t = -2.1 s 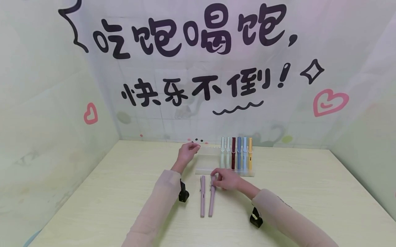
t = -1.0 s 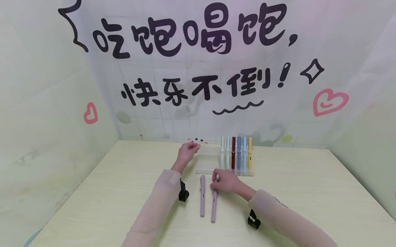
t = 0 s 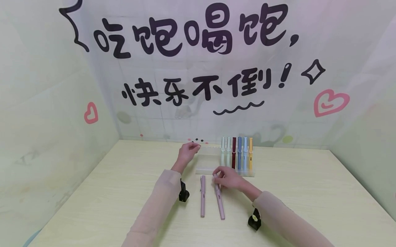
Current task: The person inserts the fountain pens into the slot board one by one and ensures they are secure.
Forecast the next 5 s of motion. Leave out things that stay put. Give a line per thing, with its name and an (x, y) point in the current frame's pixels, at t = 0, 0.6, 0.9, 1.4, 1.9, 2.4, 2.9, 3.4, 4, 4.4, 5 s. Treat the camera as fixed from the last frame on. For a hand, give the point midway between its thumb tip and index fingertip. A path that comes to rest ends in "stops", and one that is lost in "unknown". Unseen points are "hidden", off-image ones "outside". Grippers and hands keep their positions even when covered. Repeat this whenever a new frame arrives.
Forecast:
lilac fountain pen: (219, 197) (220, 187) (220, 181) (220, 173) (219, 164) (220, 157) (221, 149) (221, 151) (220, 153) stops
right hand: (208, 178) (210, 167) (211, 162) (212, 153) (214, 143) (217, 137) (220, 133) (219, 136) (215, 139) stops

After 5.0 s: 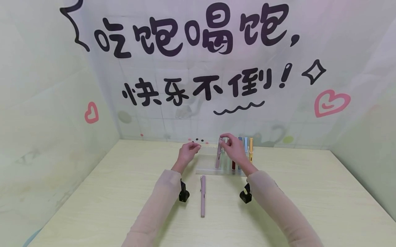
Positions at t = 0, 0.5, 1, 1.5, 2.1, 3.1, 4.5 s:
right hand: (214, 139) (213, 139) (213, 139) (213, 139) (214, 138) (214, 153) (202, 175)

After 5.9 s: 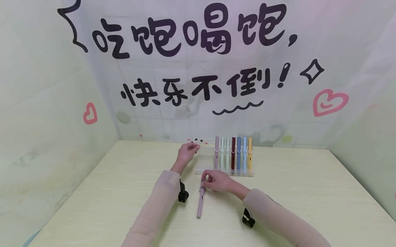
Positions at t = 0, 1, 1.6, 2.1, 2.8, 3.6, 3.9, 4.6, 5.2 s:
lilac fountain pen: (202, 197) (210, 197) (214, 197) (214, 192) (215, 176) (216, 157) (216, 150) (213, 151) (212, 152)
right hand: (196, 183) (199, 181) (201, 180) (202, 172) (207, 156) (212, 138) (211, 134) (209, 137) (207, 139)

